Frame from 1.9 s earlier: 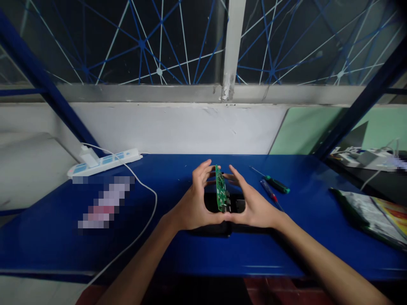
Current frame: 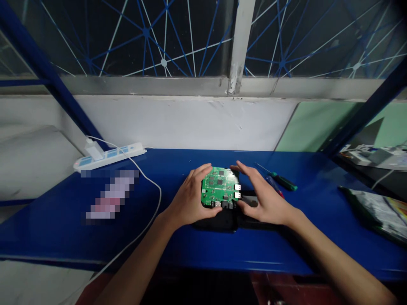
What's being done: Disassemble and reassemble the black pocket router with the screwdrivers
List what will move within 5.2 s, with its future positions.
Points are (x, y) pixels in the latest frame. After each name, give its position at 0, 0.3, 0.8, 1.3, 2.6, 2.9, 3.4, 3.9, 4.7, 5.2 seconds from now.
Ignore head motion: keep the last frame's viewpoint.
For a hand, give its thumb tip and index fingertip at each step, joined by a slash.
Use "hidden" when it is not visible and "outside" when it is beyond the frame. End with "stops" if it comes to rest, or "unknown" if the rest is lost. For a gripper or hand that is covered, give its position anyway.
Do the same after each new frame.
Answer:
green circuit board: (220, 188) (218, 190) (219, 202) (210, 230) (211, 238) (205, 238) stops
black router cover with white label: (254, 212) (254, 212) (254, 212) (254, 212) (254, 212) (254, 212) (257, 217) (250, 220) (224, 231) (223, 230)
left hand: (219, 206)/(214, 169) (217, 209)/(213, 170) (212, 234)/(203, 181) (214, 234)/(203, 179) (215, 234)/(209, 202) (214, 235)/(207, 205) (214, 226)/(205, 204) (219, 237)/(205, 184) (214, 248)/(213, 196) (212, 249)/(206, 199)
right hand: (240, 203)/(238, 162) (242, 202)/(233, 165) (239, 208)/(233, 167) (239, 216)/(228, 174) (233, 204)/(226, 184) (248, 199)/(245, 180) (264, 238)/(259, 185) (253, 241)/(264, 184) (228, 258)/(234, 202) (227, 265)/(234, 199)

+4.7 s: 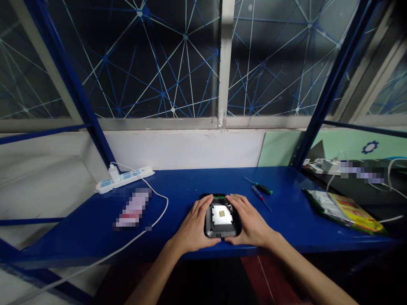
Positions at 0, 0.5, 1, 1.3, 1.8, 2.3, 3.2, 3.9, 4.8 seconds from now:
black router cover with white label: (222, 218) (222, 217) (224, 217) (230, 218) (231, 222) (225, 214) (221, 212) (221, 214) (216, 203)
left hand: (216, 240)/(213, 198) (215, 240)/(209, 200) (219, 235)/(219, 198) (223, 235)/(237, 197) (234, 247)/(226, 193) (228, 238)/(217, 192) (216, 230)/(208, 194) (216, 232)/(210, 197) (213, 221)/(206, 184)
right hand: (227, 241)/(227, 198) (227, 246)/(227, 198) (227, 239)/(231, 198) (228, 241)/(236, 196) (228, 250)/(231, 196) (228, 240)/(235, 191) (230, 233)/(234, 191) (230, 234)/(234, 190) (222, 223)/(225, 183)

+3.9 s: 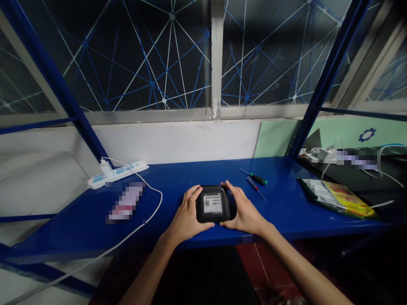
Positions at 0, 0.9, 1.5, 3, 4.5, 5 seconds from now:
black router cover with white label: (213, 205) (208, 195) (209, 196) (209, 198) (210, 203) (210, 203)
red and purple screwdriver: (256, 187) (256, 187) (256, 187) (256, 187) hidden (224, 165)
left hand: (210, 223)/(202, 189) (205, 212)/(199, 177) (207, 212)/(201, 182) (209, 209)/(205, 187) (211, 218)/(207, 194) (212, 220)/(208, 194)
right hand: (223, 224)/(226, 181) (215, 214)/(218, 175) (215, 213)/(217, 178) (215, 212)/(217, 178) (246, 180)/(249, 179) (228, 161)/(229, 157)

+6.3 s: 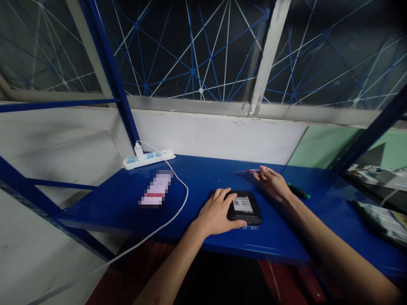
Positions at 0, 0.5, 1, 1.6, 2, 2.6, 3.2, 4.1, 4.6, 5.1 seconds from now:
red and purple screwdriver: (251, 172) (265, 183) (265, 186) (266, 185) (249, 179) (230, 175) (249, 182) (270, 194) stops
left hand: (247, 228)/(239, 195) (245, 224)/(236, 192) (245, 223)/(236, 192) (245, 224)/(237, 193) (247, 226)/(237, 194) (248, 228)/(238, 194) (247, 228)/(237, 195) (251, 220)/(253, 199) (250, 218)/(251, 206) (251, 219)/(251, 201)
right hand: (259, 167)/(259, 169) (273, 175)/(270, 174) (271, 176)/(268, 176) (274, 175)/(272, 175) (257, 171)/(257, 172) (237, 166)/(239, 167) (259, 175)/(260, 175) (276, 184)/(270, 185) (277, 183)/(271, 185) (279, 182)/(273, 184)

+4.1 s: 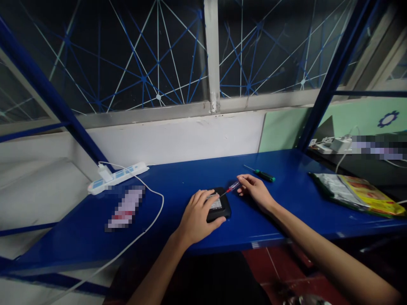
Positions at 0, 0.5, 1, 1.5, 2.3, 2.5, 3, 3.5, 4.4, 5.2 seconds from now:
red and purple screwdriver: (230, 190) (230, 189) (231, 189) (236, 191) (234, 193) (235, 192) (219, 175) (199, 175) (196, 175) (211, 191)
left hand: (221, 217)/(220, 197) (220, 216)/(219, 203) (220, 217)/(218, 199) (222, 219)/(219, 200) (222, 219)/(218, 200) (222, 219)/(218, 200) (219, 220)/(207, 195) (211, 225)/(199, 199) (210, 224)/(199, 198) (205, 222)/(198, 199)
right hand: (238, 177)/(236, 179) (239, 176)/(238, 178) (241, 175)/(239, 177) (242, 174)/(239, 176) (241, 176)/(238, 177) (243, 175)/(239, 176) (227, 166)/(228, 168) (205, 165)/(204, 164) (200, 167)/(203, 167) (216, 175)/(214, 176)

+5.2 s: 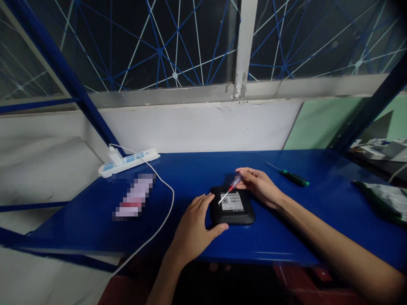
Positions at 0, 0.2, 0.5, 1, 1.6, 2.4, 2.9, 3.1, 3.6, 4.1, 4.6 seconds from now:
red and purple screwdriver: (231, 188) (231, 189) (231, 189) (231, 189) (232, 189) (249, 173) stops
left hand: (222, 223)/(215, 195) (220, 222)/(215, 196) (218, 222)/(218, 200) (218, 221)/(218, 201) (219, 220)/(220, 207) (220, 220)/(221, 209) (219, 220)/(218, 205) stops
right hand: (240, 170)/(236, 171) (239, 171)/(235, 171) (238, 171)/(234, 172) (238, 172)/(234, 172) (238, 170)/(235, 172) (258, 155)/(258, 153) (256, 159)/(255, 154) (257, 159)/(256, 152) (258, 158)/(257, 152) (255, 161)/(252, 154) (257, 159)/(253, 149)

